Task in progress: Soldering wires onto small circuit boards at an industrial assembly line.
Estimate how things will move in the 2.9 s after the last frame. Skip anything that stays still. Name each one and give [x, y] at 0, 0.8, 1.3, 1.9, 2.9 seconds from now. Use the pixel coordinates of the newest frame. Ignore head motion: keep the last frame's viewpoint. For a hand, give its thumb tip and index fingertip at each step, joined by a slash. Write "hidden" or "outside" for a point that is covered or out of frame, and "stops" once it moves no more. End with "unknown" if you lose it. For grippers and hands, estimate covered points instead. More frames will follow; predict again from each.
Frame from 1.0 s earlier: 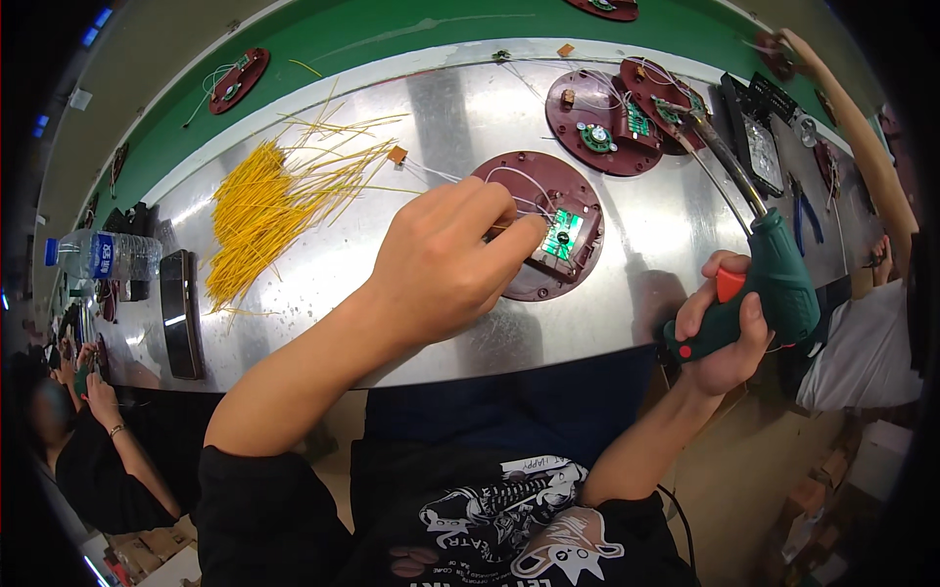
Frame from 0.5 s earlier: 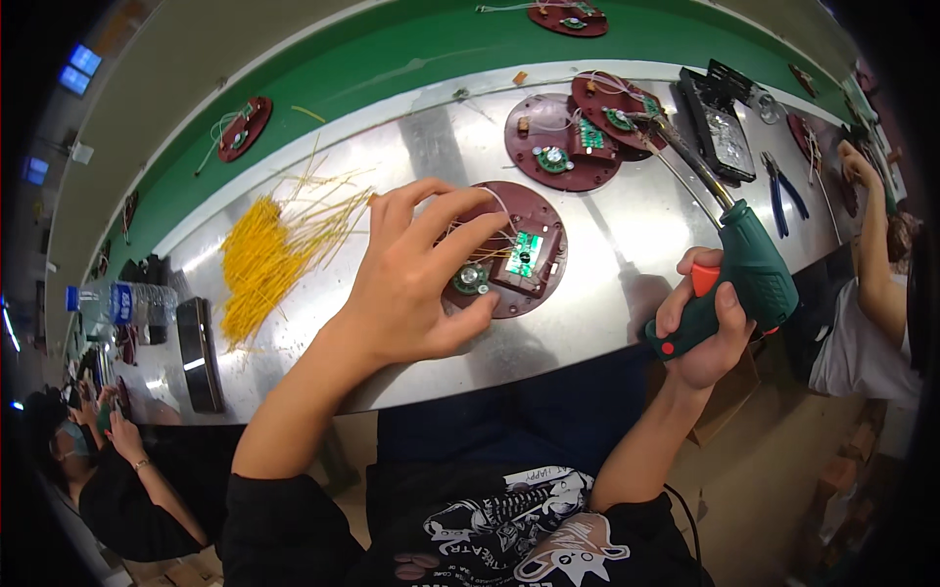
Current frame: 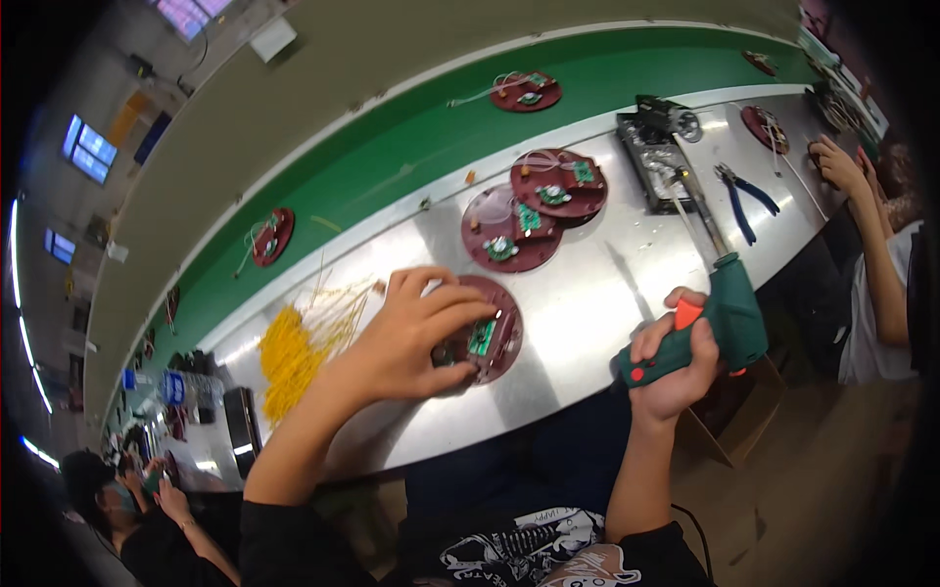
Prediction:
green soldering gun: [730, 316] [747, 317] [749, 299] [690, 278] [667, 256]
maroon disc with circuit board and yellow wires: [470, 330] [432, 192] [414, 125] stops
maroon disc with circuit board and white wires: [526, 92] [526, 92] [524, 77] [460, 353] [460, 353]
left hand: [464, 364]/[484, 312] [536, 76]/[510, 50] [549, 79]/[519, 47] [428, 345]/[401, 306] [304, 325]/[307, 320]
right hand: [709, 322]/[682, 295] [719, 318]/[707, 290] [723, 302]/[708, 279] [665, 289]/[645, 269] [656, 279]/[633, 270]

